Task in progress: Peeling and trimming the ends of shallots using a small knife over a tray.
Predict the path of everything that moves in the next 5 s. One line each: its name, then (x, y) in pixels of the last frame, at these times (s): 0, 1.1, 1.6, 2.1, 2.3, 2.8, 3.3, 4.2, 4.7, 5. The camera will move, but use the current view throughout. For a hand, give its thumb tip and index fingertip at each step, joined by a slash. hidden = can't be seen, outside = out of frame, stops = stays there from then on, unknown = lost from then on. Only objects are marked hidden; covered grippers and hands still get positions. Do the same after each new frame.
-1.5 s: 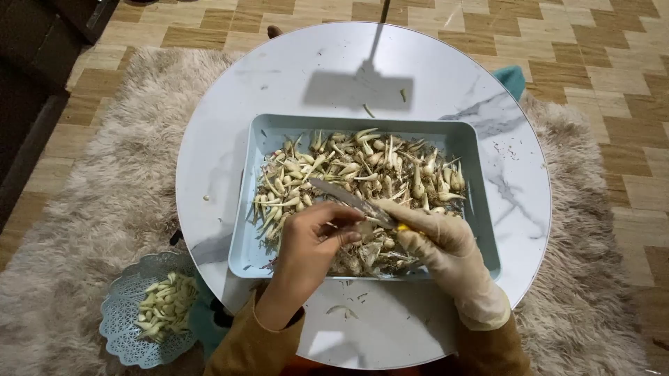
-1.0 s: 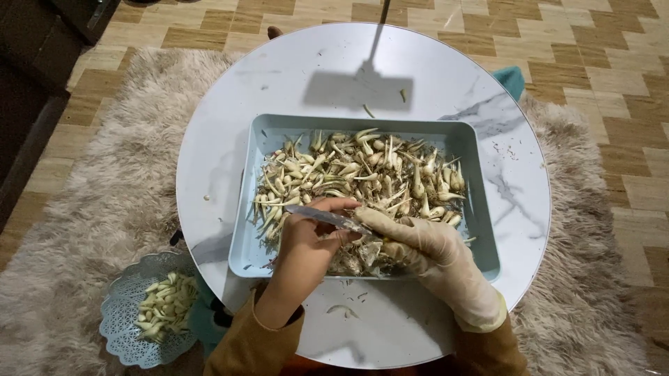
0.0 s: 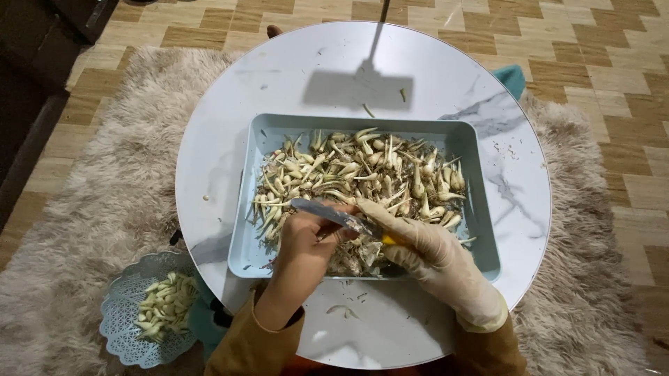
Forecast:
left hand: (356, 226)/(360, 209) (338, 242)/(353, 215) (344, 238)/(355, 214) (349, 237)/(356, 217) (350, 237)/(356, 216) (351, 235)/(358, 216) (343, 246)/(357, 222) (354, 236)/(364, 226) (350, 240)/(364, 218) (345, 246)/(360, 220)
right hand: (386, 255)/(371, 211) (384, 270)/(366, 220) (384, 269)/(368, 220) (383, 268)/(366, 220) (384, 268)/(370, 220) (385, 271)/(370, 218) (386, 268)/(374, 230) (388, 262)/(372, 216) (389, 265)/(373, 216) (390, 266)/(376, 223)

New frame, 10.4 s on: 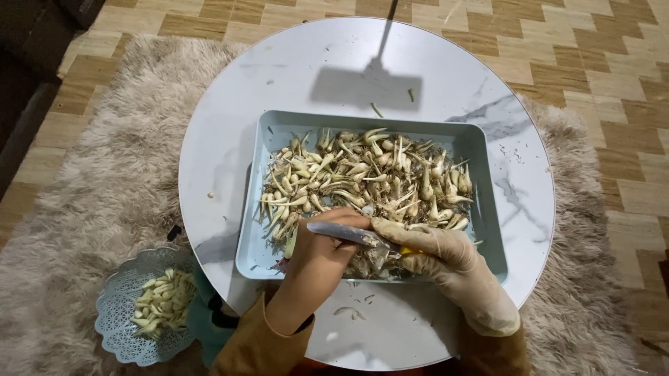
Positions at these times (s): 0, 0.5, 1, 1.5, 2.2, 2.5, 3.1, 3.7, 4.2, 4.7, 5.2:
small knife with yellow handle: (372, 240) (389, 232) (369, 250) (369, 250) (371, 247) (374, 243) (373, 238) stops
small pale shallot: hidden (374, 236) hidden hidden hidden hidden hidden hidden hidden hidden (374, 222)
left hand: (355, 247)/(372, 223) (371, 236)/(380, 227) (371, 243)/(378, 224) (367, 240)/(376, 227) (374, 236)/(380, 225) (359, 241)/(373, 219) (357, 240)/(373, 219) (358, 237)/(374, 214) (359, 236)/(373, 215) (348, 248)/(369, 227) (356, 249)/(375, 231)
right hand: (402, 270)/(387, 233) (409, 266)/(407, 212) (400, 278)/(383, 237) (400, 279)/(389, 240) (398, 271)/(386, 221) (400, 270)/(388, 223) (400, 268)/(389, 228) (397, 269)/(386, 223) (396, 271)/(384, 226) (394, 271)/(384, 230) (398, 268)/(390, 237)

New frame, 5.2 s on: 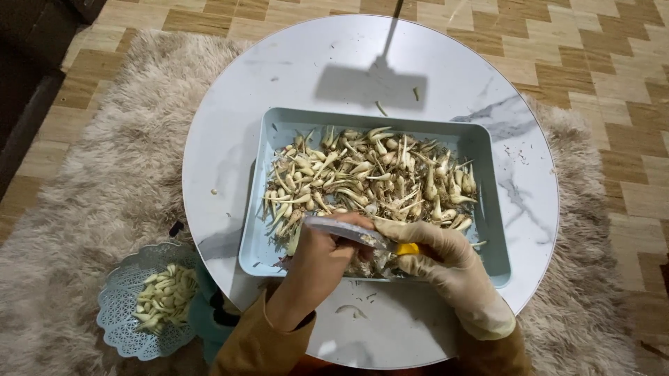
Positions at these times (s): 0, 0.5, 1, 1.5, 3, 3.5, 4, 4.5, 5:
small knife with yellow handle: (371, 238) (397, 209) (378, 236) (370, 246) (382, 216) (389, 211) (418, 206) (373, 235) (391, 212)
left hand: (358, 249)/(377, 230) (360, 242)/(385, 224) (364, 227)/(369, 212) (362, 238)/(369, 217) (378, 244)/(380, 222) (376, 252)/(380, 211) (366, 233)/(364, 210) stops
right hand: (399, 268)/(392, 237) (415, 246)/(408, 220) (400, 267)/(398, 205) (396, 277)/(383, 228) (405, 257)/(400, 220) (407, 254)/(401, 214) (429, 250)/(426, 202) (398, 268)/(386, 231) (408, 252)/(403, 209)

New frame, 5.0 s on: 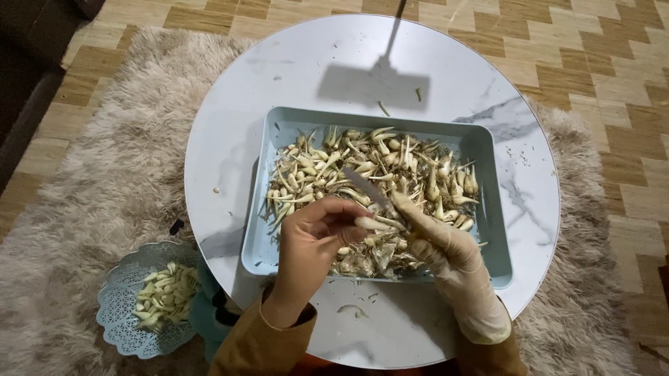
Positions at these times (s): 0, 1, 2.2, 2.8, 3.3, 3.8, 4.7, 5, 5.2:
small knife with yellow handle: (391, 210) (397, 213) (384, 224) (380, 235) (374, 234) (374, 227) (413, 195) (405, 219) (379, 228)
left hand: (365, 234)/(363, 210) (371, 238)/(356, 227) (370, 237)/(364, 228) (373, 245)/(378, 228) (360, 236)/(373, 224) (354, 241)/(376, 231) (367, 230)/(374, 230) (370, 222)/(383, 224) (361, 229)/(381, 222)
right hand: (408, 250)/(404, 207) (410, 251)/(408, 201) (405, 258)/(397, 208) (397, 265)/(391, 231) (398, 264)/(390, 230) (392, 260)/(391, 226) (426, 226)/(430, 199) (423, 246)/(413, 185) (405, 256)/(393, 199)

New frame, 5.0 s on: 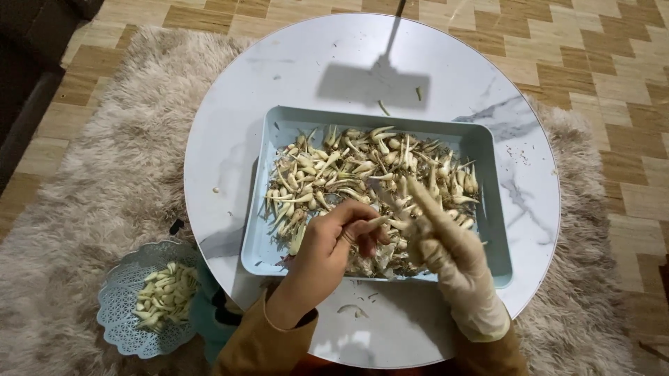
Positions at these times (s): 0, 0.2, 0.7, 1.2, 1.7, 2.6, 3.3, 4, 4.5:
small knife with yellow handle: (406, 220) (379, 229) (379, 220) (385, 226) (373, 232) (374, 240) (371, 234) (371, 235) (389, 210)
small pale shallot: (375, 223) (378, 228) (381, 236) (376, 230) (369, 217) (368, 222) (370, 217) (374, 222) (375, 224)
left hand: (371, 223)/(384, 225) (361, 230)/(381, 223) (385, 235)/(386, 246) (367, 233)/(380, 218) (371, 232)/(364, 221) (360, 230)/(363, 202) (361, 233)/(369, 207) (365, 255)/(379, 212) (375, 242)/(377, 207)
right hand: (424, 248)/(414, 185) (405, 257)/(393, 200) (399, 258)/(393, 217) (406, 263)/(397, 222) (395, 267)/(384, 223) (393, 267)/(388, 207) (388, 271)/(385, 234) (388, 266)/(389, 233) (404, 251)/(408, 210)

